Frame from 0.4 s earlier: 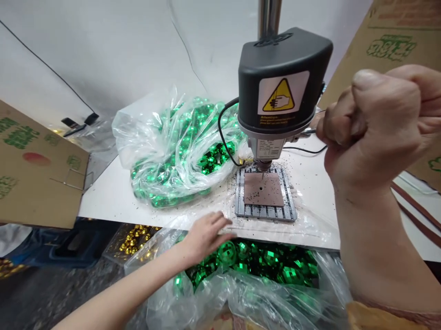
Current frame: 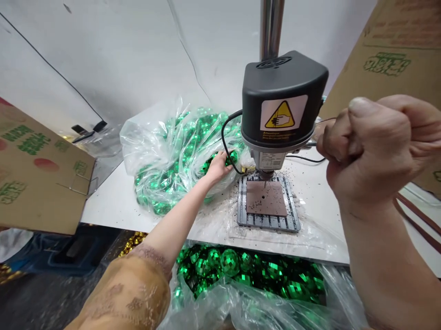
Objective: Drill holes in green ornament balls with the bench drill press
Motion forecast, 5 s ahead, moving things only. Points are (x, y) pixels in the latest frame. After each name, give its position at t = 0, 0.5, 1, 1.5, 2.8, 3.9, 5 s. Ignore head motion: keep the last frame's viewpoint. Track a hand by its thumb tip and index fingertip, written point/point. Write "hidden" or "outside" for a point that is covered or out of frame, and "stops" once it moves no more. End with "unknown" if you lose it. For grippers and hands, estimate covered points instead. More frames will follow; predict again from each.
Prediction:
green faceted ornament ball: (228, 160) (230, 183) (255, 187) (261, 190) (264, 193) (249, 215) hidden
metal drill press feed lever: (312, 144) (316, 143) (321, 144) (323, 143) (316, 149) (318, 147) (315, 144)
left hand: (232, 165)/(233, 151) (234, 186)/(230, 171) (259, 194)/(255, 175) (267, 199)/(262, 182) (272, 199)/(263, 183) (257, 223)/(248, 210) (230, 168)/(228, 159)
right hand: (351, 104)/(362, 152) (350, 104)/(354, 154) (354, 103)/(362, 153) (365, 102)/(359, 153) (336, 157)/(350, 190) (351, 92)/(368, 138) (349, 107)/(356, 155)

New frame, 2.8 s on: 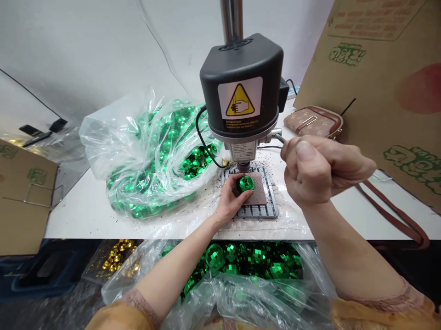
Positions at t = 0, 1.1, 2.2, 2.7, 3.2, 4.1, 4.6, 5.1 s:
green faceted ornament ball: (245, 185) (230, 209) hidden hidden hidden hidden hidden hidden
green faceted ornament ball: hidden hidden (205, 157) (209, 177) (237, 181) (246, 185) stops
metal drill press feed lever: (280, 138) (280, 135) (277, 133) (279, 132) (284, 130) (284, 131) (281, 132) (279, 135)
left hand: (253, 190)/(244, 176) (239, 216)/(230, 204) (211, 164)/(209, 154) (218, 181)/(212, 165) (241, 188)/(236, 170) (252, 190)/(242, 175) stops
right hand: (297, 144)/(312, 176) (303, 75)/(322, 124) (304, 92)/(313, 141) (303, 91)/(314, 141) (308, 87)/(314, 140) (312, 87)/(311, 139) (303, 112)/(316, 156) (302, 135)/(317, 171)

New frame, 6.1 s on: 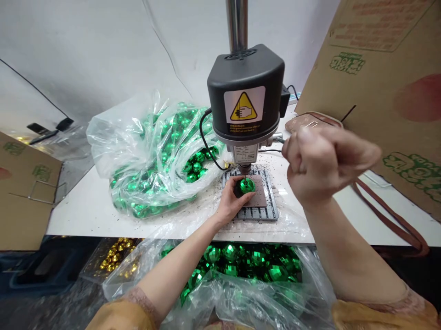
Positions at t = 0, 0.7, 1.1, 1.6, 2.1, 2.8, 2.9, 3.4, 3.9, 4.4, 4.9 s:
green faceted ornament ball: (247, 186) (192, 265) hidden hidden hidden hidden hidden hidden hidden hidden hidden
green faceted ornament ball: hidden hidden (206, 172) (200, 167) (229, 186) (243, 180) (245, 180) (246, 185) stops
left hand: (255, 192)/(245, 178) (198, 242)/(202, 232) (205, 178)/(211, 170) (205, 173)/(206, 162) (229, 182)/(227, 175) (246, 187)/(240, 173) (247, 189)/(241, 173) (253, 193)/(244, 177) stops
right hand: (297, 130)/(314, 168) (306, 84)/(318, 132) (307, 81)/(309, 131) (309, 81)/(312, 135) (307, 82)/(317, 134) (307, 85)/(323, 138) (306, 84)/(322, 136) (314, 79)/(318, 135) (334, 123)/(315, 175) (320, 143)/(303, 176) (313, 160)/(309, 183)

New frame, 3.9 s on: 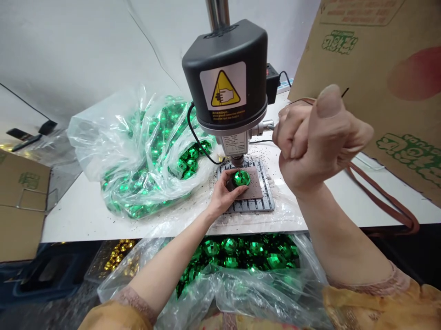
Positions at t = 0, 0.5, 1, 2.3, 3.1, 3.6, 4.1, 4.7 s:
green faceted ornament ball: (241, 179) (241, 179) (241, 179) (206, 269) hidden hidden hidden hidden
green faceted ornament ball: hidden hidden hidden hidden (197, 157) (224, 176) (236, 176) (241, 179)
left hand: (248, 186)/(239, 171) (248, 186)/(239, 171) (247, 186)/(238, 171) (202, 284)/(215, 262) (202, 160)/(201, 154) (225, 177)/(222, 166) (242, 183)/(235, 168) (247, 188)/(239, 170)
right hand: (323, 100)/(306, 162) (309, 127)/(295, 165) (303, 147)/(301, 171) (303, 45)/(308, 110) (305, 47)/(296, 113) (305, 46)/(304, 115) (308, 31)/(307, 117) (297, 82)/(304, 139)

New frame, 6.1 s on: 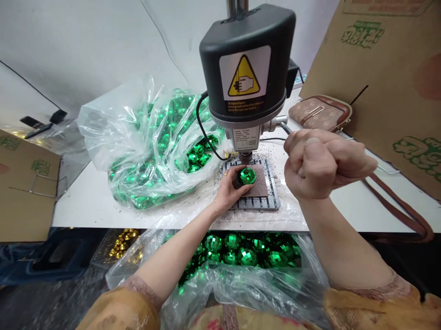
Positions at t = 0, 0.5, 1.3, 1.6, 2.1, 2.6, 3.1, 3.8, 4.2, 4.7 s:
green faceted ornament ball: hidden hidden hidden (208, 156) (207, 167) (237, 175) (242, 176) (247, 176) stops
metal drill press feed lever: (286, 128) (285, 122) (279, 124) (281, 121) (285, 120) (289, 117) (292, 117) (289, 118) (288, 122) (284, 125)
left hand: (253, 185)/(245, 167) (253, 183)/(243, 167) (197, 175)/(205, 171) (207, 163)/(211, 153) (209, 167)/(207, 156) (242, 181)/(239, 166) (248, 181)/(244, 166) (254, 183)/(246, 167) stops
right hand: (301, 148)/(321, 170) (324, 59)/(325, 123) (333, 43)/(331, 109) (335, 46)/(325, 116) (331, 52)/(322, 121) (328, 57)/(327, 124) (342, 41)/(332, 122) (330, 71)/(328, 135) (335, 112)/(326, 155) (312, 134)/(322, 166)

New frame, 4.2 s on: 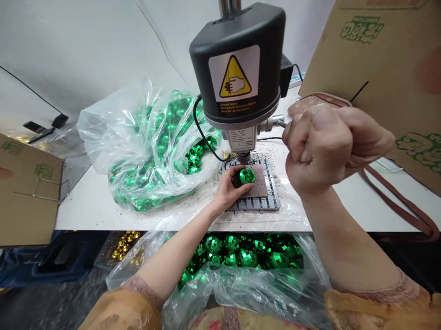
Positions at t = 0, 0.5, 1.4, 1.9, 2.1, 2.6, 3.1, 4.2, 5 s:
green faceted ornament ball: (247, 176) (246, 177) (228, 191) hidden hidden hidden hidden hidden hidden
green faceted ornament ball: hidden hidden hidden hidden (198, 150) (203, 157) (234, 177) (246, 177) (246, 176)
left hand: (254, 184)/(244, 168) (254, 183)/(245, 168) (236, 200)/(232, 186) (198, 207)/(204, 200) (197, 162)/(202, 158) (201, 149)/(207, 147) (231, 172)/(230, 165) (251, 181)/(243, 167) (251, 181)/(243, 168)
right hand: (326, 113)/(322, 156) (307, 136)/(319, 167) unknown

